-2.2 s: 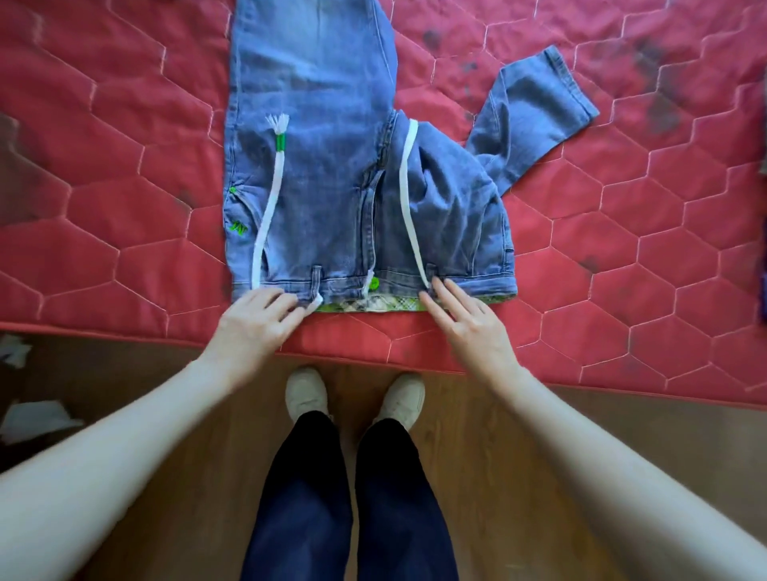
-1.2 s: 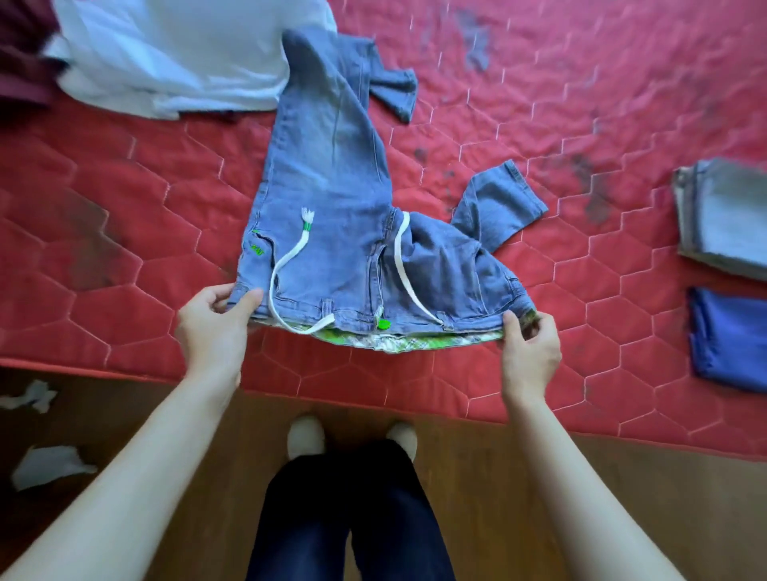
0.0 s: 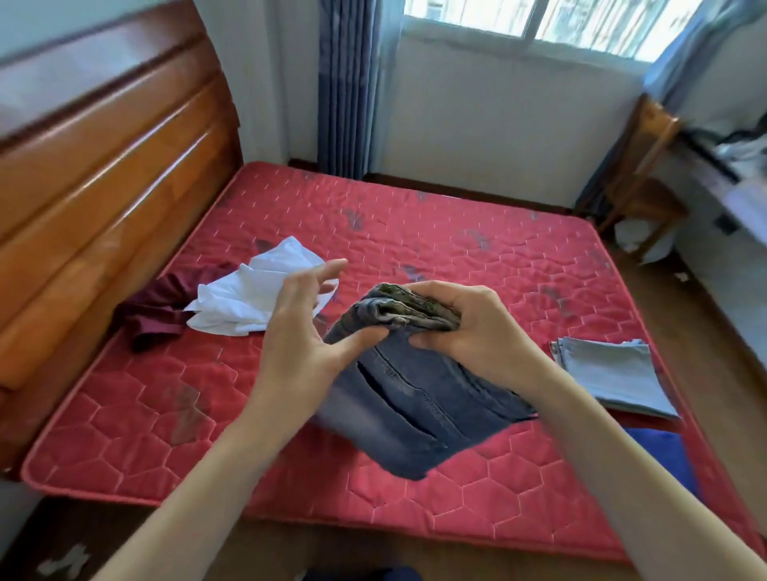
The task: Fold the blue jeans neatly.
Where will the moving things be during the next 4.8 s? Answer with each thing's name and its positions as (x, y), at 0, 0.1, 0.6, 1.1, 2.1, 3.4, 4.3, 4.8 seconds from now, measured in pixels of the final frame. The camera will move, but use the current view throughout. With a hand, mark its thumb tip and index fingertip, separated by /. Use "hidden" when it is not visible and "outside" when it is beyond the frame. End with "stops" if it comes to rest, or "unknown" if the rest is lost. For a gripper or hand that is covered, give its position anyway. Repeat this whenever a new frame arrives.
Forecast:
blue jeans: (413, 389) (413, 373) (466, 408) (465, 410) (477, 333) (552, 173) (528, 435) (452, 378)
left hand: (389, 327)/(357, 266) (414, 334)/(396, 255) (413, 388)/(425, 357) (453, 388)/(441, 363) (554, 180)/(520, 177) (396, 267)/(389, 280) (429, 530)/(426, 502) (402, 423)/(404, 417)
right hand: (413, 343)/(392, 294) (421, 331)/(400, 285) (545, 403)/(537, 384) (536, 397)/(530, 402) (610, 143)/(576, 109) outside (592, 278)/(624, 281) (478, 297)/(492, 298)

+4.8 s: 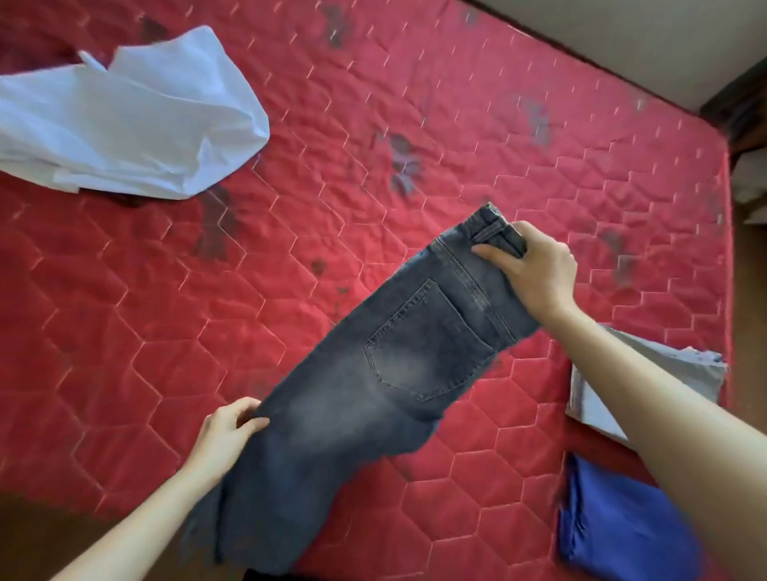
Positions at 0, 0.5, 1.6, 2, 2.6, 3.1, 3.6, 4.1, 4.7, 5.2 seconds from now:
blue jeans: (366, 389) (367, 235) (371, 246) (372, 248) (356, 249) (353, 250) (363, 244) (393, 239) stops
left hand: (267, 424)/(273, 417) (319, 220)/(311, 189) (343, 256)/(339, 232) (344, 256)/(340, 233) (383, 296)/(376, 273) (379, 301)/(375, 305) (387, 275)/(389, 257) (390, 241)/(384, 220) (390, 216)/(383, 193) (389, 217)/(383, 192)
right hand: (475, 242)/(506, 250) (444, 70)/(466, 50) (467, 232)/(465, 229) (447, 240)/(452, 240) (442, 244)/(444, 241) (465, 231)/(462, 227) (428, 213)/(429, 197) (429, 218)/(435, 201) (392, 169)/(392, 147) (432, 133)/(443, 118)

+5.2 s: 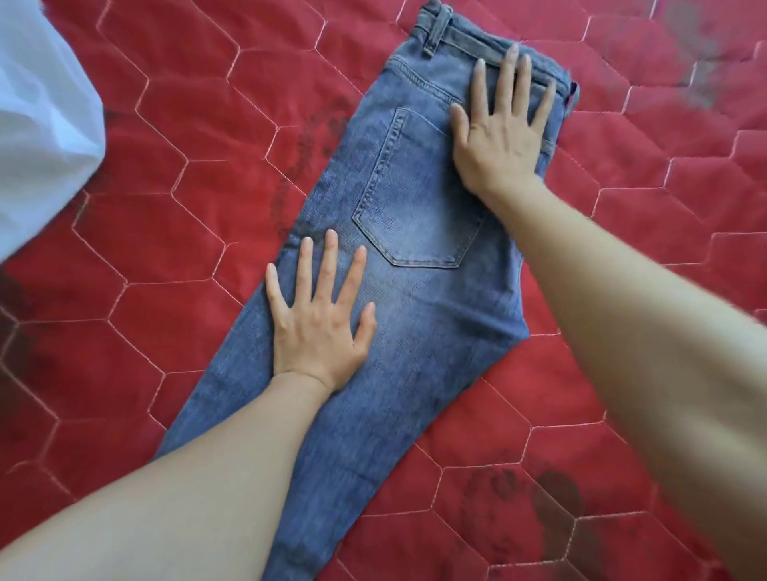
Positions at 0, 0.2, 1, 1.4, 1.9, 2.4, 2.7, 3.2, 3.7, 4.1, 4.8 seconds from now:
blue jeans: (383, 323) (383, 323) (383, 323) (383, 323) (307, 385) (326, 375) (335, 371) (352, 367) (360, 350) stops
left hand: (366, 304)/(354, 248) (367, 305)/(357, 249) (223, 553)/(241, 492) outside outside outside outside outside outside outside outside/(192, 562)
right hand: (460, 105)/(485, 64) (411, 262)/(433, 219) (250, 488)/(280, 430) outside outside outside outside outside outside outside outside/(252, 576)

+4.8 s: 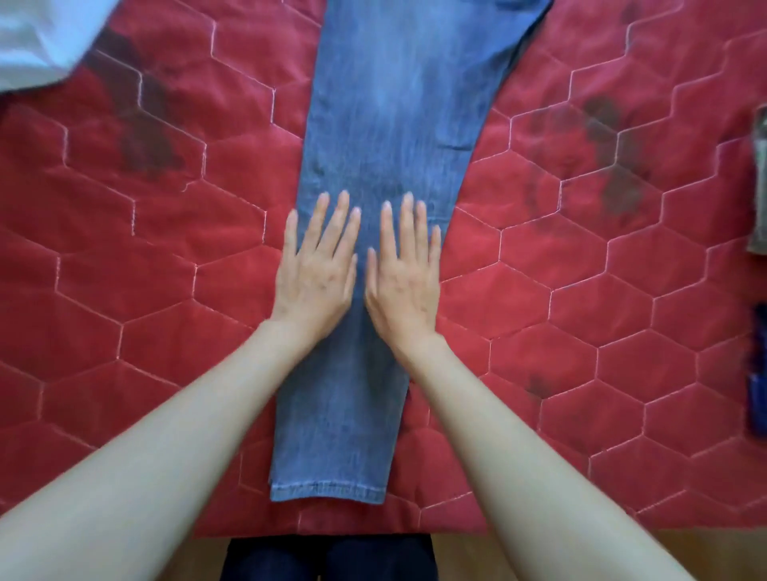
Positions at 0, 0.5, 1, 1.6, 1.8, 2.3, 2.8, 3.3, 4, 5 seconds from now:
blue jeans: (383, 174) (383, 174) (383, 174) (383, 174) (383, 174) (383, 174) (383, 174) (373, 233) (361, 249) (393, 179)
left hand: (348, 255)/(348, 212) (335, 210)/(341, 171) (373, 73)/(376, 36) (326, 310)/(329, 264) (303, 431)/(311, 376) (287, 475)/(313, 453) (301, 481)/(318, 470) (274, 471)/(301, 444) outside (307, 151)/(285, 108)
right hand: (380, 251)/(394, 212) (425, 227)/(449, 194) (431, 85)/(456, 46) (384, 289)/(404, 247) (355, 428)/(373, 375) (372, 477)/(360, 451) (371, 481)/(361, 463) (373, 472)/(378, 453) outside (407, 153)/(430, 122)

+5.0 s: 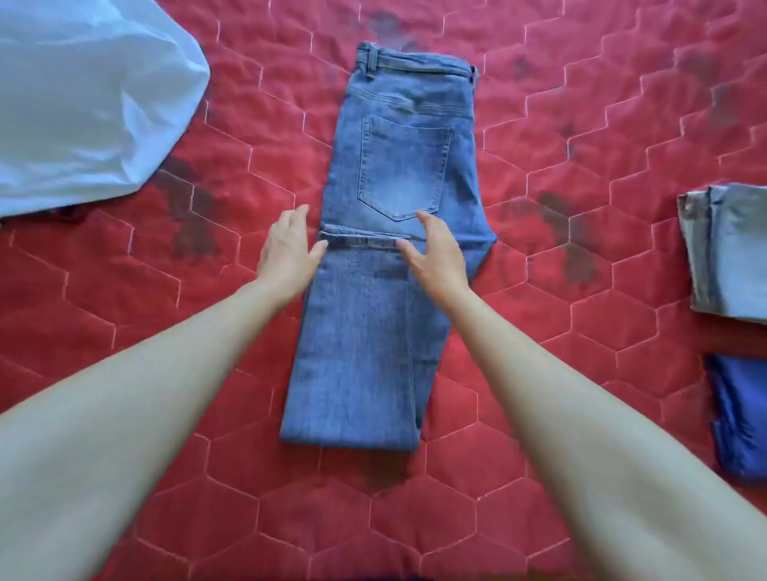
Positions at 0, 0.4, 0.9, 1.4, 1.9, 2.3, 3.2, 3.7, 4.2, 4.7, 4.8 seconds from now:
blue jeans: (389, 252) (392, 265) (392, 265) (392, 265) (388, 258) (389, 261) (398, 266) stops
left hand: (321, 241)/(305, 209) (349, 412)/(354, 373) (324, 445)/(336, 403) (327, 428)/(332, 388) (343, 292)/(343, 253) (352, 287)/(352, 249) (353, 283)/(352, 243) (353, 283)/(353, 242) (361, 386)/(359, 346) (328, 439)/(330, 378) (322, 434)/(329, 378)
right hand: (399, 241)/(417, 216) (370, 402)/(383, 365) (358, 456)/(385, 413) (369, 428)/(393, 396) (381, 261)/(393, 233) (386, 244)/(399, 243) (397, 274)/(417, 243) (358, 372)/(380, 341) (375, 372)/(379, 340) (353, 400)/(375, 355) (355, 432)/(375, 379)

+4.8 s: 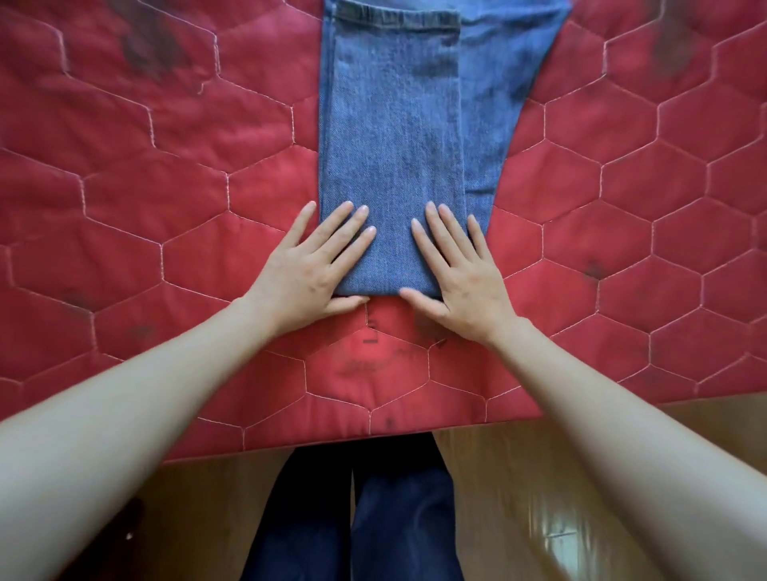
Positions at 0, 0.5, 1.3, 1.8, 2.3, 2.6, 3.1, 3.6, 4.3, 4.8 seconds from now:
blue jeans: (413, 132) (414, 124) (424, 189) (417, 170) (407, 174) (417, 154) (415, 139) (416, 115) (416, 115) (423, 120)
left hand: (363, 289)/(363, 224) (342, 251)/(350, 243) (287, 509)/(294, 430) (379, 5)/outside (357, 32)/outside outside (350, 1)/outside (396, 38)/outside (366, 221)/(368, 176) (437, 18)/outside
right hand: (403, 282)/(420, 221) (458, 266)/(453, 255) (705, 442)/(704, 430) (555, 16)/outside (474, 49)/(490, 32) (493, 31)/(503, 63) (488, 17)/(495, 40) (416, 18)/outside (456, 223)/(476, 184) (464, 231)/(485, 200)

